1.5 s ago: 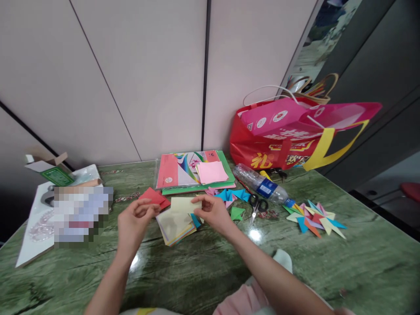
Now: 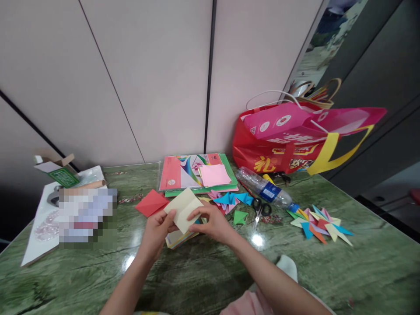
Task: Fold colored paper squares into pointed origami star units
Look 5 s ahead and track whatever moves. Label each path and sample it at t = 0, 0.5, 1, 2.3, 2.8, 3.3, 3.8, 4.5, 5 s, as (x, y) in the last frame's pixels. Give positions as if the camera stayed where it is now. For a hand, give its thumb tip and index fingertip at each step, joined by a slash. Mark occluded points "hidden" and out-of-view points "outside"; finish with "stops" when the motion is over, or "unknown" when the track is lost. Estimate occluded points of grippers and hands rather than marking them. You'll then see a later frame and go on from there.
left hand: (179, 211)/(184, 211) (181, 212)/(186, 210) (183, 213)/(188, 212) (187, 219)/(186, 210) (188, 220)/(186, 213) (188, 220)/(186, 216) (188, 221)/(185, 217) (190, 223)/(190, 215) (194, 230)/(195, 224)
right hand: (190, 230)/(188, 221) (189, 231)/(187, 221) (190, 221)/(194, 209) (190, 220)/(193, 211) (190, 220)/(191, 213) (191, 219)/(191, 212) (191, 219)/(191, 212) (192, 222)/(191, 211) (191, 228)/(190, 217)

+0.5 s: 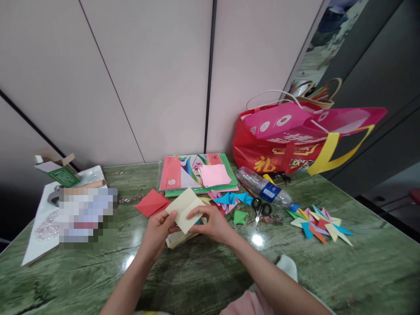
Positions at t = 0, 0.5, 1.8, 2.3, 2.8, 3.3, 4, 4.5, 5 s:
left hand: (181, 212)/(186, 210) (183, 213)/(188, 213) (187, 219)/(186, 210) (188, 220)/(186, 213) (188, 220)/(186, 216) (188, 221)/(185, 217) (190, 223)/(190, 215) (194, 230)/(195, 224) (191, 222)/(190, 222)
right hand: (189, 231)/(187, 221) (190, 221)/(194, 209) (190, 220)/(193, 211) (190, 220)/(191, 213) (191, 219)/(191, 212) (191, 219)/(191, 212) (191, 222)/(191, 211) (191, 228)/(190, 217) (192, 223)/(191, 213)

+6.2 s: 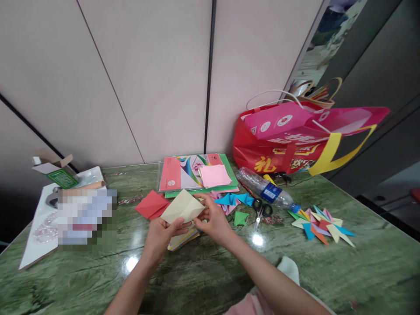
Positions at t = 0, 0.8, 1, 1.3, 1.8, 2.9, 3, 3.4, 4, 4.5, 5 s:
pale yellow paper square: (183, 208) (193, 236) (188, 232) (187, 235) (188, 233) (188, 233) (188, 234) (190, 235) (190, 235) stops
left hand: (188, 219)/(187, 214) (194, 235)/(192, 237) (185, 220)/(184, 221) (186, 219)/(185, 222) (185, 218)/(185, 221) (189, 222)/(186, 219) (189, 222)/(186, 219) (191, 225)/(186, 218) (192, 225)/(186, 217) (192, 225)/(186, 218) (194, 228)/(189, 214)
right hand: (196, 221)/(194, 198) (191, 224)/(185, 217) (194, 219)/(191, 211) (190, 220)/(188, 213) (193, 216)/(186, 213) (190, 221)/(190, 216) (190, 221)/(190, 216) (189, 221)/(191, 216) (189, 223)/(193, 218) (188, 224)/(193, 217) (188, 220)/(187, 222)

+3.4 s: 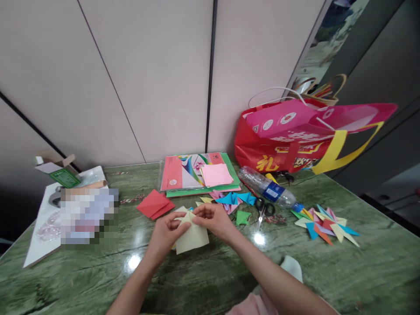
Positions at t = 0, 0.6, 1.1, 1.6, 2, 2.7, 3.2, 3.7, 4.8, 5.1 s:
pale yellow paper square: (192, 234) (192, 234) (192, 235) (192, 238) (194, 240) (193, 240) (178, 230) (181, 231) (189, 206) (190, 204)
left hand: (193, 224)/(188, 217) (194, 224)/(188, 216) (194, 224)/(188, 217) (196, 228)/(191, 213) (197, 229)/(192, 214) (194, 222)/(190, 224) (172, 210)/(171, 215) (179, 212)/(177, 218) (183, 221)/(186, 217) (185, 220)/(187, 212)
right hand: (191, 220)/(193, 215) (191, 222)/(195, 217) (190, 223)/(195, 216) (190, 219)/(189, 221) (191, 218)/(193, 223) (192, 220)/(193, 225) (198, 221)/(199, 225) (189, 224)/(191, 222) (190, 224)/(192, 218) (192, 218)/(194, 217)

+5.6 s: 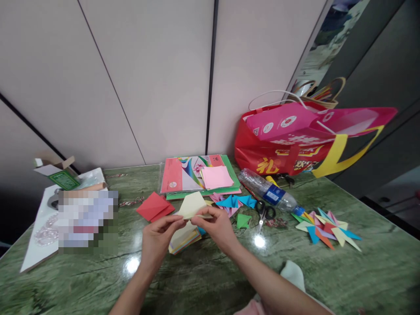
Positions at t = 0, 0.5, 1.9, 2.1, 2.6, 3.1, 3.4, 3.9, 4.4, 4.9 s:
left hand: (184, 221)/(183, 219) (186, 223)/(184, 218) (190, 226)/(186, 218) (190, 226)/(187, 221) (191, 225)/(186, 223) (191, 226)/(185, 223) (191, 227)/(185, 224) (192, 227)/(186, 223) (188, 224)/(184, 219) (191, 227)/(186, 222)
right hand: (193, 219)/(195, 220) (195, 216)/(196, 218) (193, 220)/(194, 212) (192, 221)/(193, 213) (192, 222)/(194, 211) (192, 222)/(194, 213) (192, 222)/(195, 213) (192, 222)/(196, 211) (202, 213)/(197, 206) (192, 226)/(194, 203)

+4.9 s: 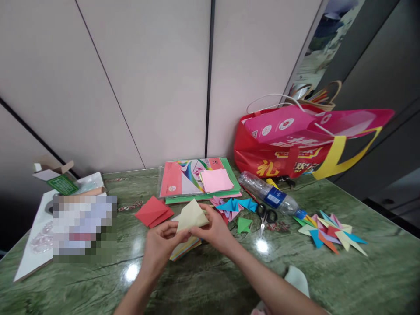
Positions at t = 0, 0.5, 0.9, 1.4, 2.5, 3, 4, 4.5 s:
pale yellow paper square: (192, 216) (189, 214) (181, 209) (198, 245) (192, 253) (187, 240) stops
left hand: (191, 232)/(186, 227) (189, 229)/(184, 225) (180, 224)/(176, 219) (193, 245)/(194, 238) (194, 237)/(193, 245) (188, 226)/(187, 231) (189, 227)/(190, 224) (188, 226)/(186, 220)
right hand: (191, 231)/(194, 207) (198, 225)/(198, 210) (206, 211)/(209, 201) (193, 224)/(190, 224) (191, 231)/(193, 235) (191, 229)/(189, 224) (191, 228)/(182, 220) (192, 225)/(182, 217)

